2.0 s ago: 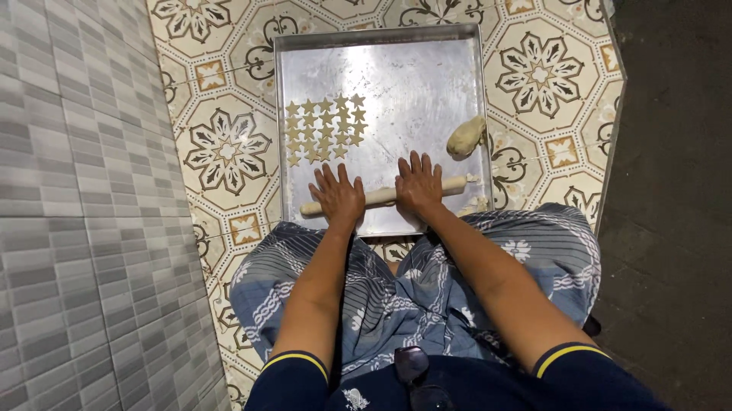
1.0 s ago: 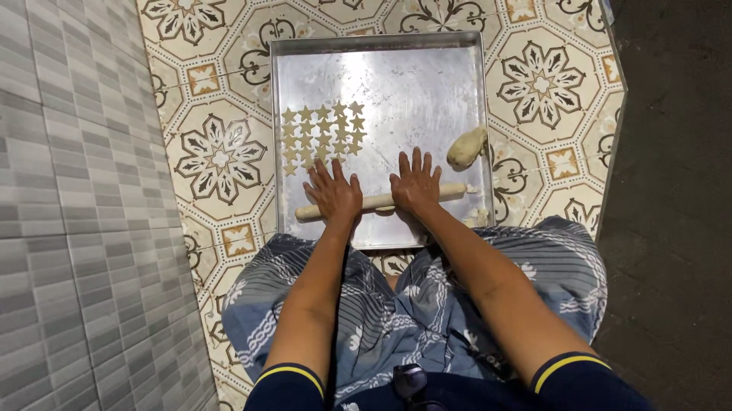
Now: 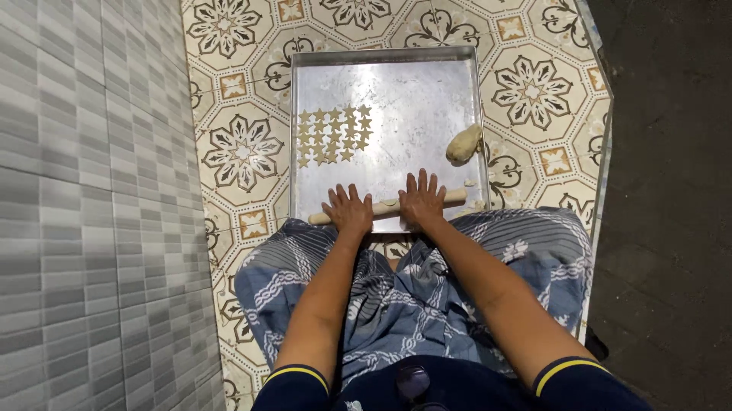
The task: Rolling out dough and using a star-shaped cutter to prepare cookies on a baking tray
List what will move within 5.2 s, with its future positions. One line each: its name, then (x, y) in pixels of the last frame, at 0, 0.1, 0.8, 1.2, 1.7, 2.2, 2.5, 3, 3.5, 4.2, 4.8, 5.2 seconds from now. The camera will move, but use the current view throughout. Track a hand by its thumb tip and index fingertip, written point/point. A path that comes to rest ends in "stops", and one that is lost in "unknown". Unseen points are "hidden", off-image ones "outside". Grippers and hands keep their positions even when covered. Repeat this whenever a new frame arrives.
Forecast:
wooden rolling pin: (387, 208) (387, 210) (389, 213) (387, 212) (388, 210) (390, 207) (391, 206) (385, 200) (381, 193) stops
small flat dough piece: (388, 205) (390, 207) (394, 212) (393, 207) (393, 205) (383, 183) (387, 184) (377, 181) stops
left hand: (369, 196)/(352, 188) (375, 199)/(362, 188) (398, 217)/(393, 202) (399, 211)/(391, 202) (389, 212)/(395, 206) (379, 193)/(383, 172) (383, 191)/(389, 173) (379, 190)/(370, 174) (366, 182)/(353, 171) (361, 167)/(349, 154) (364, 183)/(352, 176) (365, 179)/(353, 172)
right hand: (402, 190)/(411, 176) (401, 194)/(412, 181) (399, 206)/(400, 204) (403, 205)/(399, 204) (409, 209)/(405, 201) (409, 211)/(406, 198) (410, 213)/(405, 197) (410, 206)/(406, 191) (398, 178)/(402, 170) (396, 164)/(401, 147) (395, 176)/(405, 163) (396, 174)/(406, 162)

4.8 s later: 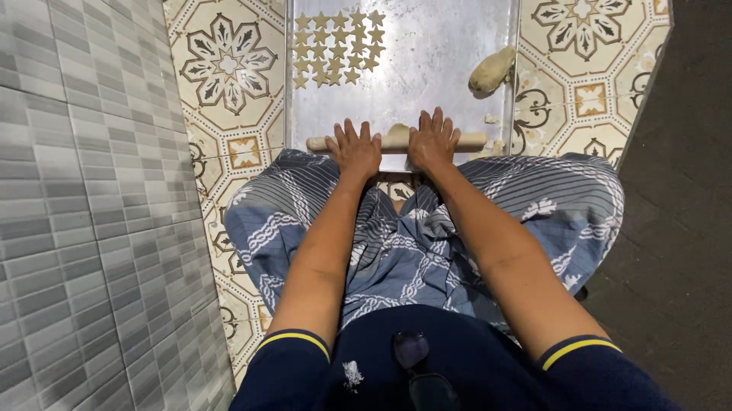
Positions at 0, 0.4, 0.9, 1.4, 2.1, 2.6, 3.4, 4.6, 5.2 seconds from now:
wooden rolling pin: (396, 142) (398, 142) (398, 134) (396, 142) (400, 153) (404, 155) (402, 158) (397, 132) (397, 131)
left hand: (378, 135)/(364, 125) (380, 131)/(367, 121) (379, 108)/(365, 88) (376, 128)/(364, 114) (393, 155)/(381, 130) (396, 146)/(384, 134) (396, 152)/(387, 145) (385, 114)/(374, 98) (381, 117)/(369, 96)
right hand: (413, 128)/(424, 113) (416, 127)/(427, 113) (414, 103)/(427, 84) (412, 122)/(422, 102) (402, 140)/(399, 122) (407, 126)/(410, 121) (418, 141)/(419, 138) (417, 106)/(424, 89) (418, 106)/(423, 85)

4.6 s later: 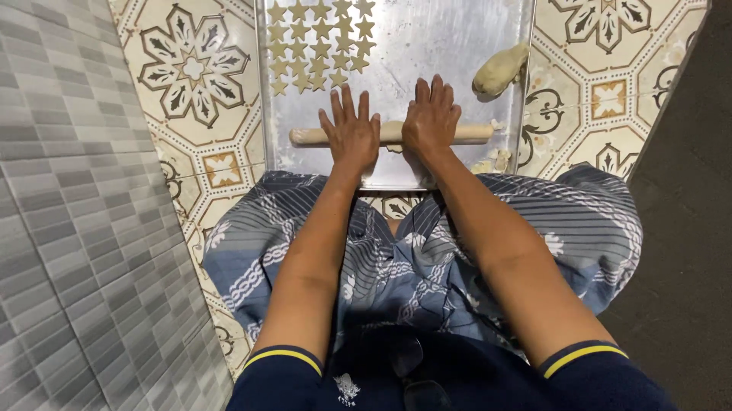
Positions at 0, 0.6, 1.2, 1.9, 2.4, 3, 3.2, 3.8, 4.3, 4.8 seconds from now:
wooden rolling pin: (391, 135) (391, 134) (394, 150) (397, 154) (395, 153) (392, 147) (390, 146) (388, 119) (389, 124) (389, 134)
small flat dough piece: (393, 145) (393, 145) (394, 117) (394, 119) (389, 122) (389, 128) (389, 128) (388, 123) (389, 124) (387, 132)
left hand: (376, 115)/(363, 94) (372, 118)/(358, 92) (382, 152)/(368, 134) (386, 160)/(375, 139) (383, 160)/(373, 140) (369, 156)/(365, 137) (374, 151)/(364, 126) (366, 89)/(348, 62) (374, 99)/(354, 75) (396, 146)/(356, 95)
right hand: (413, 104)/(421, 82) (415, 104)/(421, 79) (406, 124)/(412, 106) (398, 126)/(412, 110) (415, 132)/(404, 126) (406, 121)/(423, 129) (407, 120)/(420, 122) (407, 73)/(412, 61) (411, 83)/(415, 68) (402, 108)/(411, 85)

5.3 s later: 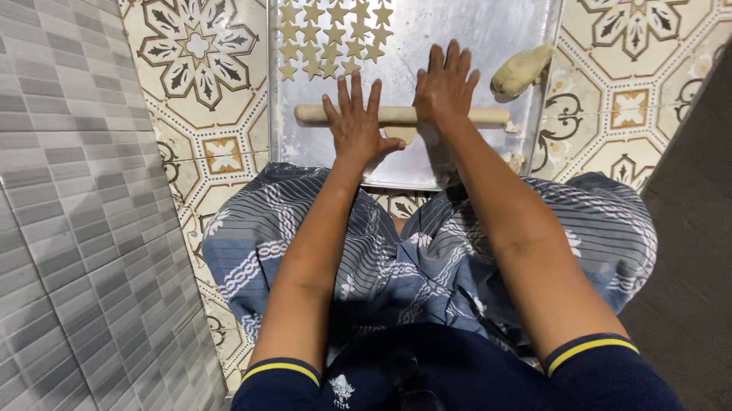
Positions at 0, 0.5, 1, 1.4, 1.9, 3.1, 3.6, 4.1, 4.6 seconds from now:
wooden rolling pin: (400, 115) (403, 114) (412, 156) (403, 158) (405, 166) stops
small flat dough piece: (399, 116) (399, 132) stops
star-shaped cookie cutter: hidden hidden hidden hidden (419, 153) (396, 131) stops
left hand: (405, 144)/(375, 81) (388, 116)/(376, 100) (387, 154)/(381, 132) (388, 153)/(385, 137) (391, 150)/(389, 140) (392, 136)/(390, 130) (390, 133)/(388, 128) (392, 134)/(389, 130) (389, 128)/(388, 128)
right hand: (422, 73)/(437, 49) (443, 64)/(447, 49) (443, 121)/(452, 105) (458, 160)/(465, 160) (428, 148)/(429, 143) (407, 133)/(409, 129) (406, 131)/(411, 129) (407, 130)/(411, 127) (410, 123)/(413, 124)

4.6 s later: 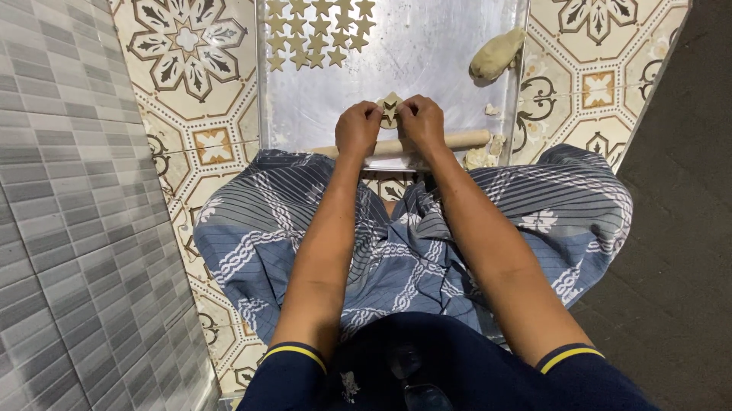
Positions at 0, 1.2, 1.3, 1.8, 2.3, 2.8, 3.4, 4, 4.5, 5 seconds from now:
left hand: (379, 113)/(378, 114) (330, 99)/(335, 97) (329, 99)/(334, 97) (327, 97)/(333, 94) (325, 101)/(332, 97) (380, 106)/(362, 99) (357, 104)/(353, 97) (349, 100)/(343, 93) (394, 113)/(376, 96) (398, 112)/(378, 95)
right hand: (399, 108)/(402, 109) (360, 49)/(384, 9) (358, 68)/(380, 29) (351, 51)/(377, 7) (355, 42)/outside (419, 77)/(418, 69) (395, 50)/(398, 41) (370, 59)/(379, 36) (410, 105)/(411, 100) (410, 99)/(405, 97)

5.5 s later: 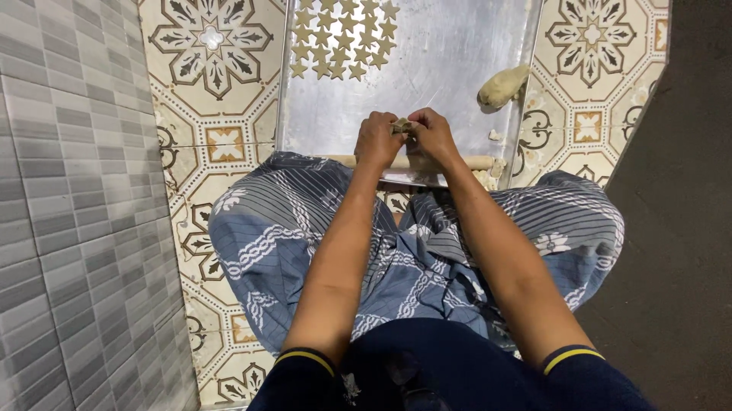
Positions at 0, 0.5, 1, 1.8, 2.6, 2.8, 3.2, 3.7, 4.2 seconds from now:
small flat dough piece: (401, 127) (410, 139) (412, 165) (407, 167) (410, 176) (408, 172) stops
star-shaped cookie cutter: (401, 128) (414, 146) (418, 179) (412, 182) (415, 191) (412, 187) stops
left hand: (405, 138)/(395, 122) (416, 151)/(411, 135) (424, 170)/(415, 158) (411, 163)/(406, 156) (407, 165)/(408, 157) (398, 158)/(400, 153) (406, 163)/(404, 154) (400, 157)/(397, 153) (409, 166)/(405, 155)
right hand: (412, 126)/(406, 120) (421, 142)/(419, 141) (421, 160)/(417, 159) (419, 162)/(417, 160) (415, 171)/(415, 164) stops

